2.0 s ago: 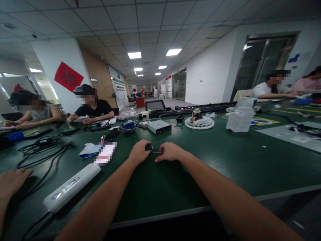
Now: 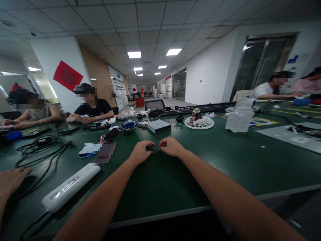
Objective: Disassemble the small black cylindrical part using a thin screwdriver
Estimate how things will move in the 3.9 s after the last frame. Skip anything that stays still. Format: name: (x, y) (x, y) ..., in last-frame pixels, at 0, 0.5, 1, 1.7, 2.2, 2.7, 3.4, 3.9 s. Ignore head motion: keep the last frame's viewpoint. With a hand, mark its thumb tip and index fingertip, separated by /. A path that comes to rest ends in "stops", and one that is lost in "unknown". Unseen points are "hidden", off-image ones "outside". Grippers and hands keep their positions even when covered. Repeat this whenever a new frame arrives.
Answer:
small black cylindrical part: (150, 147) (159, 150) (159, 150) (151, 147) stops
thin screwdriver: (159, 147) (160, 146) (159, 146) (159, 143) (157, 143) (159, 140) stops
left hand: (153, 152)/(155, 145) (126, 142)/(125, 141) (125, 148)/(121, 143) (153, 151)/(152, 146) (156, 151)/(155, 146) (155, 151)/(155, 146) (156, 151)/(155, 146) (156, 154)/(156, 148)
right hand: (162, 148)/(159, 148) (162, 148)/(161, 148) (163, 148)/(161, 147) (157, 148)/(157, 146) (156, 145)/(158, 145) (157, 148)/(156, 142) (157, 144)/(156, 142) (157, 148)/(156, 145)

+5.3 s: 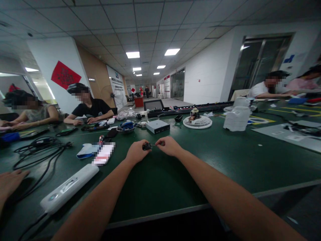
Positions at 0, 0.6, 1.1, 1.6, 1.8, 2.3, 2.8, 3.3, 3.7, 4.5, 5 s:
small black cylindrical part: (146, 146) (145, 146) (151, 149) (151, 151) (151, 150) (151, 149) (148, 148) stops
left hand: (150, 151)/(149, 145) (146, 149)/(147, 144) (154, 153)/(152, 148) (155, 154)/(153, 149) (155, 154)/(153, 148) (155, 153)/(154, 147) (152, 151)/(149, 146) stops
right hand: (158, 146)/(155, 146) (154, 156)/(158, 153) (155, 150)/(154, 148) (155, 149)/(155, 149) (154, 150)/(156, 148) (154, 147)/(155, 147) (157, 145)/(158, 147) (158, 148)/(157, 149) (157, 147)/(158, 149) (157, 148)/(159, 149) (156, 149)/(158, 149)

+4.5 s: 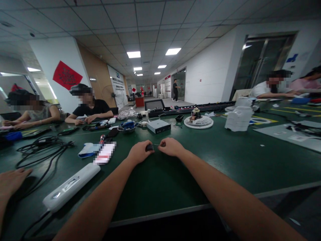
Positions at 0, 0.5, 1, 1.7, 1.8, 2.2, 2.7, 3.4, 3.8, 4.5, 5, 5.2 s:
right hand: (159, 148)/(160, 148) (157, 149)/(159, 149) (158, 146)/(157, 145) (155, 147)/(156, 146) (155, 148)/(156, 146) (154, 150)/(156, 148) (156, 147)/(156, 146) (159, 149)/(157, 149) (159, 149)/(157, 149) (159, 149)/(157, 149) (153, 154)/(156, 151) (154, 156)/(155, 153)

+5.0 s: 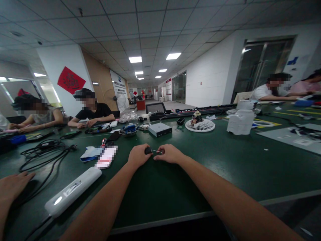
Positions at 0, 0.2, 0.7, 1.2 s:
small black cylindrical part: (148, 151) (148, 151) (152, 153) (154, 154)
thin screwdriver: (157, 151) (157, 153) (159, 144) (160, 145)
left hand: (151, 154)/(150, 149) (152, 154)/(149, 149) (157, 159)/(154, 152) (157, 159)/(156, 153)

